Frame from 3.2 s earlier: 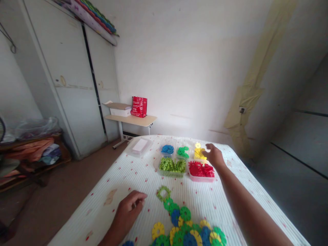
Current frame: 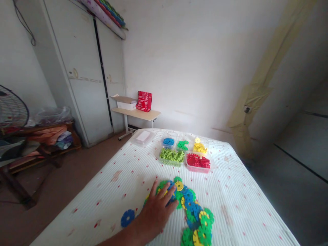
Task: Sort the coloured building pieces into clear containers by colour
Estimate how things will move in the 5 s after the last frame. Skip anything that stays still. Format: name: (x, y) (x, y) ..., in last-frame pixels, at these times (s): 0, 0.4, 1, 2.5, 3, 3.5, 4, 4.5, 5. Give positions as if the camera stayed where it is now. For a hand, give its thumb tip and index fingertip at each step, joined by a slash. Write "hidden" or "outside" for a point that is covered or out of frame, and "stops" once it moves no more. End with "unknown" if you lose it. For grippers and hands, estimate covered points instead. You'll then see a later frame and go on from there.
pile of coloured snowflake discs: (182, 205) (167, 203) (169, 199) stops
yellow snowflake disc: hidden hidden hidden (153, 179) (153, 179) (155, 179) (150, 177) (147, 178) (143, 178)
yellow snowflake disc: (179, 185) (179, 185) (179, 185) (179, 185) (179, 185) (179, 185) (179, 185) (179, 185) (171, 162)
left hand: (169, 209)/(178, 205) (138, 242)/(146, 203) (156, 179)/(159, 168) (151, 171)/(153, 172) (155, 177)/(155, 180) (159, 183)/(161, 175) (150, 181)/(156, 173) (145, 184)/(153, 175) (142, 183)/(150, 178)

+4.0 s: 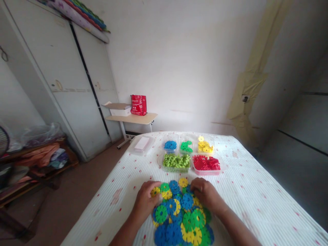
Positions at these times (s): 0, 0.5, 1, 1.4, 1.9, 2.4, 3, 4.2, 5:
yellow snowflake disc: (155, 192) (152, 194) (147, 196) (155, 198) (157, 197) (157, 197) (158, 193) hidden hidden
yellow snowflake disc: (183, 182) (183, 182) (185, 185) (187, 182) (208, 193) (207, 204) (213, 145) hidden hidden
left hand: (157, 196)/(162, 184) (151, 200)/(159, 188) (147, 200)/(156, 192) (154, 201)/(164, 193) (159, 201)/(166, 191) (156, 199)/(164, 187) (160, 195)/(162, 186) (187, 162)/(187, 160) (168, 195)/(164, 191)
right hand: (199, 192)/(191, 194) (198, 183)/(192, 182) (190, 188)/(187, 182) (192, 184)/(187, 181) (211, 194)/(208, 193) (209, 209)/(205, 204) (210, 148)/(210, 146) (247, 188)/(243, 188) (203, 207)/(203, 208)

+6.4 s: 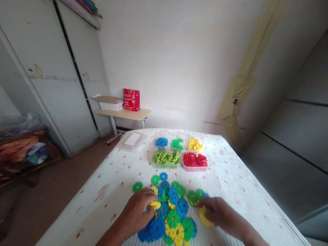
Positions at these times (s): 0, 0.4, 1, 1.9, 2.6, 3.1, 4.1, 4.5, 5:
yellow snowflake disc: (155, 204) (151, 194) (140, 186) hidden hidden (179, 166) hidden hidden hidden
yellow snowflake disc: (206, 216) (198, 204) (209, 207) hidden hidden hidden (198, 189) (194, 144) hidden
yellow snowflake disc: (154, 191) (154, 191) (154, 191) (151, 191) (152, 191) (185, 165) hidden hidden hidden
yellow snowflake disc: hidden hidden (194, 196) (194, 196) (194, 196) (193, 197) (198, 189) (193, 144) hidden
left hand: (152, 206)/(158, 208) (148, 197)/(153, 198) (138, 188)/(139, 190) (146, 189)/(152, 182) (145, 190)/(152, 183) (181, 165)/(181, 163) (132, 186)/(134, 184) (134, 185)/(137, 185) (143, 201)/(146, 200)
right hand: (210, 214)/(198, 210) (204, 204)/(191, 195) (213, 205)/(201, 195) (202, 200)/(195, 189) (202, 201)/(193, 191) (202, 201)/(193, 191) (201, 191)/(199, 192) (187, 151)/(188, 149) (188, 197)/(182, 196)

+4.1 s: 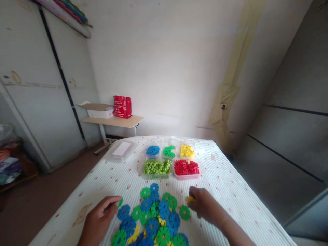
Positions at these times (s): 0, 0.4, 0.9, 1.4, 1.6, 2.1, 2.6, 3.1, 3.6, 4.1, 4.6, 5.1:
yellow snowflake disc: (190, 200) (184, 152) hidden hidden hidden hidden hidden hidden hidden hidden hidden hidden
yellow snowflake disc: (190, 200) (184, 152) hidden hidden hidden hidden hidden hidden hidden hidden hidden hidden
yellow snowflake disc: hidden hidden (163, 219) (163, 219) (163, 219) (163, 219) (163, 219) (164, 220) (181, 186) hidden hidden hidden
yellow snowflake disc: hidden hidden hidden hidden (168, 207) (169, 206) (174, 209) (168, 217) (181, 186) hidden hidden hidden
yellow snowflake disc: (134, 234) (134, 234) (134, 234) (134, 234) (134, 234) (134, 234) (134, 234) (134, 234) (131, 233) (128, 222) (141, 228) (154, 223)
left hand: (119, 204)/(121, 201) (120, 202)/(124, 201) (130, 220)/(134, 218) (127, 218)/(133, 218) (127, 218)/(133, 218) (127, 217)/(133, 217) (132, 234)/(138, 227) (117, 233)/(130, 225) (123, 239)/(131, 231) (128, 223)/(129, 225) (142, 228)/(147, 229) (149, 223)/(160, 216)
right hand: (193, 202)/(191, 203) (178, 159)/(179, 157) (179, 210)/(173, 210) (170, 217)/(163, 216) (184, 214)/(179, 213) (174, 210)/(166, 208) (179, 212)/(175, 207) (173, 224)/(162, 216) (182, 187)/(181, 184) (201, 160)/(201, 159) (223, 194)/(222, 194) (223, 195)/(221, 194)

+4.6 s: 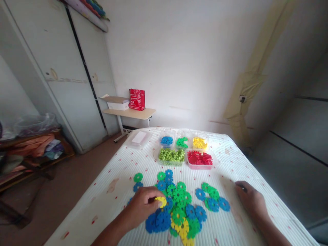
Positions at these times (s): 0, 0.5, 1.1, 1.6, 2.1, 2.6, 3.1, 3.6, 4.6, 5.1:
pile of coloured snowflake discs: (172, 206) (172, 206) (172, 206) (172, 206) (172, 206) (172, 206) (172, 206) (173, 208) (176, 208) (178, 198)
yellow snowflake disc: (161, 202) (171, 200) (182, 217) (182, 214) (196, 175) hidden hidden hidden hidden hidden
yellow snowflake disc: (178, 223) (178, 223) (183, 217) (182, 214) (197, 175) hidden hidden hidden hidden hidden
yellow snowflake disc: hidden hidden (169, 191) (169, 191) (169, 191) (169, 191) (169, 191) (169, 191) (195, 207) (205, 217)
left hand: (161, 202)/(165, 204) (165, 200)/(175, 196) (176, 218)/(184, 220) (171, 218)/(182, 213) (193, 176)/(194, 172) (191, 156)/(191, 155) (158, 219)/(164, 215) (161, 210)/(167, 199) (158, 204)/(168, 195) (158, 203)/(165, 198)
right hand: (237, 186)/(236, 186) (237, 187)/(235, 187) (237, 188)/(235, 187) (237, 188)/(234, 187) (237, 188)/(233, 188) (240, 187)/(237, 187) (173, 195)/(166, 190) (183, 191)/(177, 186) (197, 212)/(186, 212) (206, 223)/(194, 211)

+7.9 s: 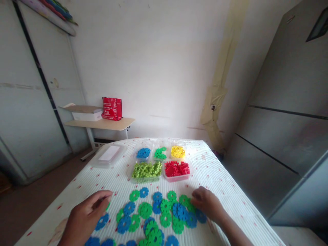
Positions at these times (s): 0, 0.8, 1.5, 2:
green snowflake disc: (192, 204) (180, 179) hidden hidden
blue snowflake disc: (101, 221) (101, 221) (101, 222) (112, 211)
left hand: (112, 199)/(111, 197) (88, 214)/(89, 212) (99, 220)/(106, 213) (110, 216)/(119, 208)
right hand: (196, 199)/(195, 199) (183, 179)/(180, 178) (211, 174)/(211, 174) (213, 185)/(213, 184)

